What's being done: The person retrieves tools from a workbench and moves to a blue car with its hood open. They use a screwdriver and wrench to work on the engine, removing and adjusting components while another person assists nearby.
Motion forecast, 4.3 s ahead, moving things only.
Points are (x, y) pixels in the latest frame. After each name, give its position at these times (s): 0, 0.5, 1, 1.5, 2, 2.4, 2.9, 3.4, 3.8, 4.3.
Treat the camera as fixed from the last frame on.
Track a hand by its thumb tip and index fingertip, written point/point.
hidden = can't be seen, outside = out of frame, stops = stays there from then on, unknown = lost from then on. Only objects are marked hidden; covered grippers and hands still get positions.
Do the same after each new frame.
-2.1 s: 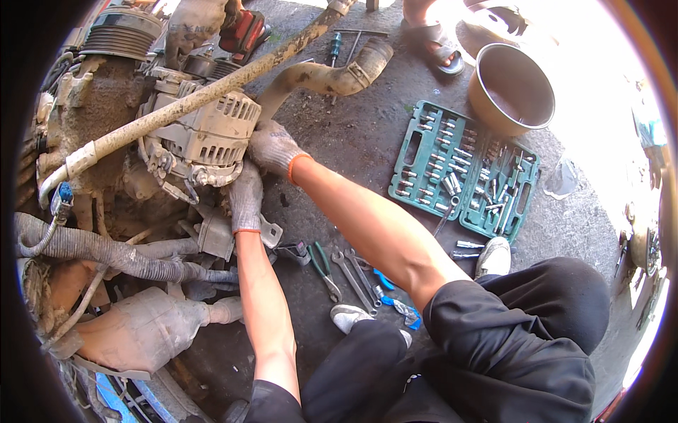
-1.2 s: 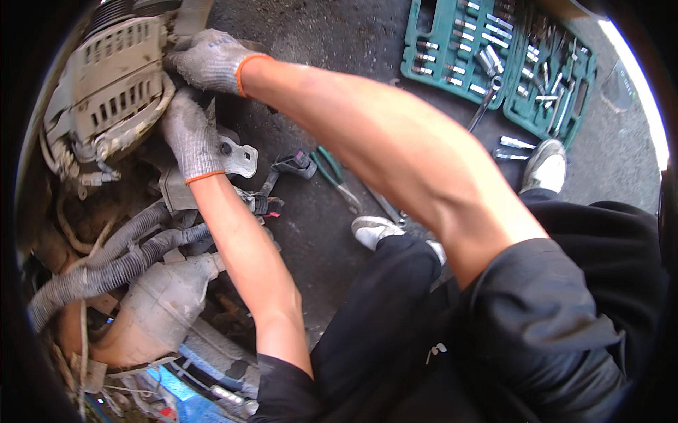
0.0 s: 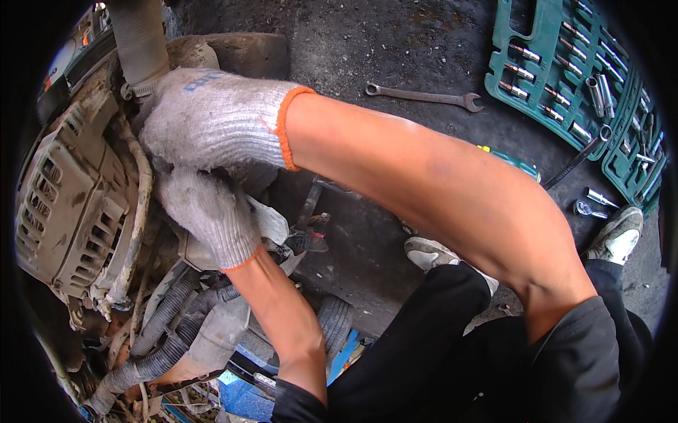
left hand: (209, 157)/(197, 143) (202, 149)/(195, 141) (192, 136)/(170, 128) (157, 129)/(155, 105) (201, 118)/(192, 127) (188, 120)/(178, 125) (157, 129)/(137, 122) (179, 112)/(189, 106) (285, 158)/(296, 148) (371, 143)/(369, 85)
right hand: (176, 150)/(172, 145) (148, 145)/(158, 128) (155, 138)/(147, 124) (176, 145)/(139, 131) (173, 115)/(156, 109) (222, 95)/(213, 82) (272, 82)/(270, 68) (309, 85)/(303, 73) (275, 145)/(282, 117) unknown

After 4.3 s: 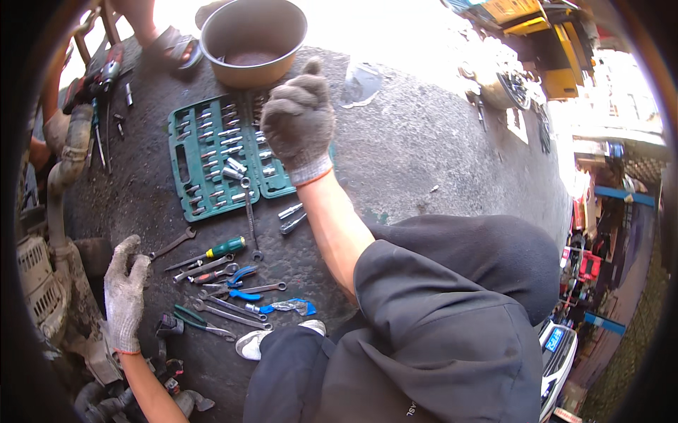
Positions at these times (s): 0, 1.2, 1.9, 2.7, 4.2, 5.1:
left hand: (140, 262)/(135, 242) (77, 359)/(65, 350) (87, 303)/(64, 311) (74, 324)/(57, 329) (53, 269)/(53, 264) (58, 293)/(61, 303)
right hand: (306, 75)/(304, 63) (185, 273)/(189, 268) (204, 234)/(206, 236) (204, 247)/(206, 242) (220, 246)/(222, 236) (338, 229)/(367, 195)

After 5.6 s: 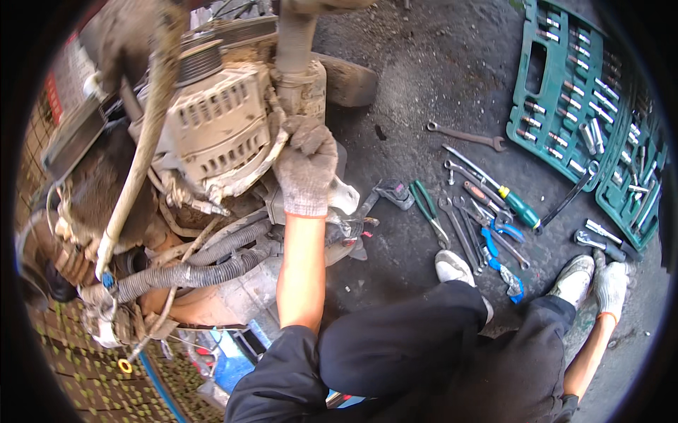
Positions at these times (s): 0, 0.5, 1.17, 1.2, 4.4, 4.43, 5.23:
socket driver with dark handle: (612, 238) (612, 238) (612, 238) (612, 238) (248, 232) (251, 232) (246, 179)
left hand: (275, 118)/(280, 129) (270, 115)/(276, 115) (300, 129)/(319, 118) (314, 137)/(335, 124) (445, 199)/(455, 187) (427, 203)/(443, 190) (223, 202)/(200, 214)
right hand: (600, 255)/(618, 255) (598, 251)/(613, 254) (529, 222)/(535, 206) (529, 223)/(535, 209) (302, 313)/(280, 277) (305, 312)/(283, 278) (319, 265)/(290, 229)

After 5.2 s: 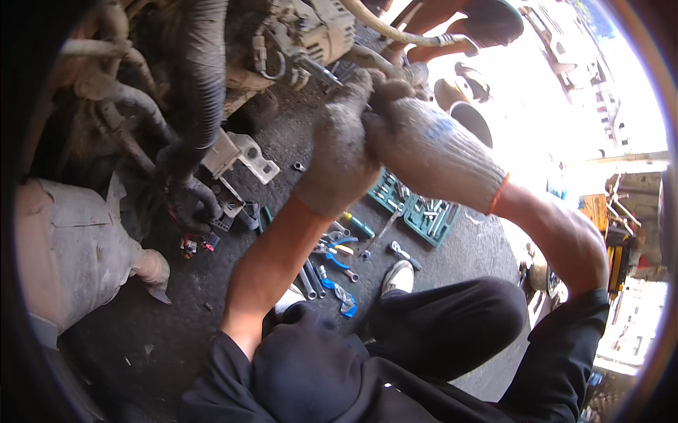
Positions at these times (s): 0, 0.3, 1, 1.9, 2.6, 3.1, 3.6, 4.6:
socket driver with dark handle: (337, 81) (376, 128) (316, 140) (313, 139) (320, 145) (349, 131) (380, 138) hidden
chrome ratchet with dark grip: (405, 255) (405, 255) (412, 199) (433, 179) (400, 196) (429, 180) (438, 176) (430, 186)
left hand: (360, 76)/(389, 72) (326, 71)/(361, 75) (317, 65)/(336, 92) (310, 59)/(329, 87) (296, 91)/(340, 101) (320, 107)/(339, 110) (357, 135)/(354, 113) (295, 110)/(314, 101)
right hand: (389, 140)/(364, 121) (423, 201)/(419, 180) (402, 211)/(393, 202) (415, 200)/(402, 175) (379, 200)/(366, 187) (382, 163)/(373, 130) (379, 160)/(380, 112) (389, 152)/(390, 118)

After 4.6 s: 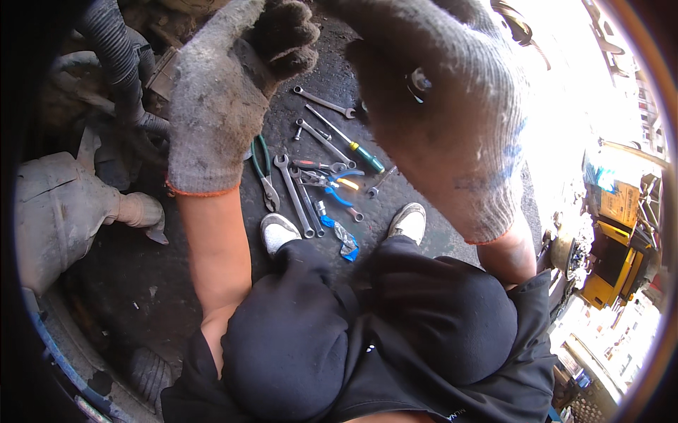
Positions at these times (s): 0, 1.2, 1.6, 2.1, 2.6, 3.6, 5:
socket driver with dark handle: hidden (366, 161) (369, 158) (367, 155) (368, 136) stops
chrome ratchet with dark grip: (420, 82) hidden hidden hidden (415, 170) stops
left hand: (242, 13)/(272, 0) outside outside (213, 2)/outside outside (226, 8)/outside outside
right hand: (349, 34)/outside (391, 177)/(391, 166) (393, 170)/(393, 161) (394, 163)/(393, 156) outside/(293, 13) outside outside

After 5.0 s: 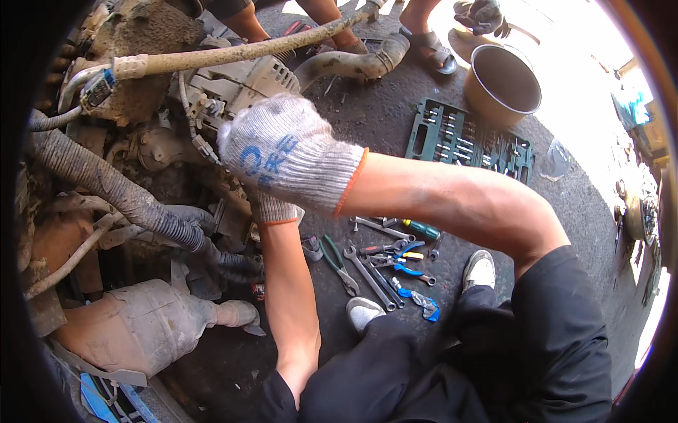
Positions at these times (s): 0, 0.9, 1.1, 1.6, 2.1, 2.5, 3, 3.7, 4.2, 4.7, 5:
left hand: (286, 127)/(276, 113) (246, 131)/(258, 115) (272, 121)/(274, 111) (271, 123)/(253, 115) (271, 124)/(256, 116) (284, 125)/(272, 113) (245, 130)/(261, 111) (274, 124)/(259, 110) (275, 112)/(267, 102) (248, 131)/(255, 121) (248, 124)/(256, 116)
right hand: (242, 136)/(251, 129) (260, 145)/(269, 135) (260, 148)/(264, 132) (256, 153)/(263, 146) (276, 156)/(277, 153) (265, 152)/(265, 147) (262, 138)/(263, 128) (247, 141)/(261, 132) (244, 149)/(251, 142) (277, 150)/(278, 136) (272, 137)/(274, 120)

